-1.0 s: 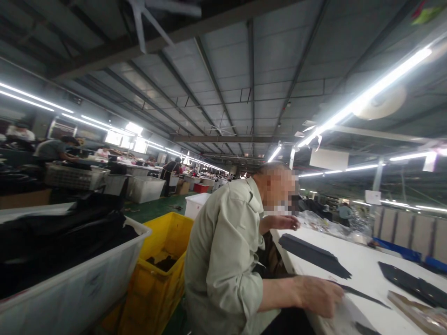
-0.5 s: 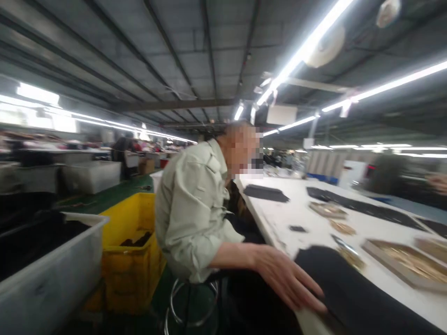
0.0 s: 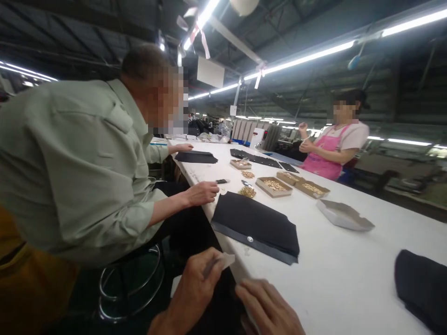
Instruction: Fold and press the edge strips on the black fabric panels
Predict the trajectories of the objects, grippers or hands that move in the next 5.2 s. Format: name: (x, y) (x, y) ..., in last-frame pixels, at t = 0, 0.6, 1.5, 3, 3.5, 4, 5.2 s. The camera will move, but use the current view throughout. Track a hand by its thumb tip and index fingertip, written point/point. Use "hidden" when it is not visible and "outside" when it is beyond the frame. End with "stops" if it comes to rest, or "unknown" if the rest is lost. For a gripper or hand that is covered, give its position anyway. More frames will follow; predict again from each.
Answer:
black fabric panel with edge strip: (256, 226) (259, 228) (273, 260) stops
white backing paper strip: (219, 263) (223, 260) (270, 285) (267, 290) (271, 311) (226, 309) (228, 298)
left hand: (226, 257)/(227, 270) (227, 257)/(220, 275) (282, 281)/(280, 301) (290, 276)/(277, 291) (293, 276)/(282, 291) (304, 308)/(303, 319) (308, 325)/(311, 334)
right hand: (251, 307)/(233, 292) (227, 238)/(226, 232) (307, 285)/(296, 284) (293, 295)/(287, 295) (299, 284)/(293, 289) (325, 277)/(319, 284) (319, 291)/(314, 299)

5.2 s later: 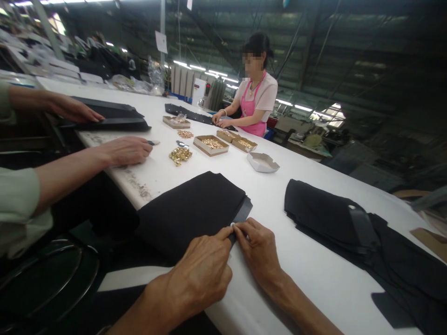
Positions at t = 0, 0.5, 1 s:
right hand: (237, 226)/(234, 233) (237, 222)/(238, 219) (242, 224)/(233, 226)

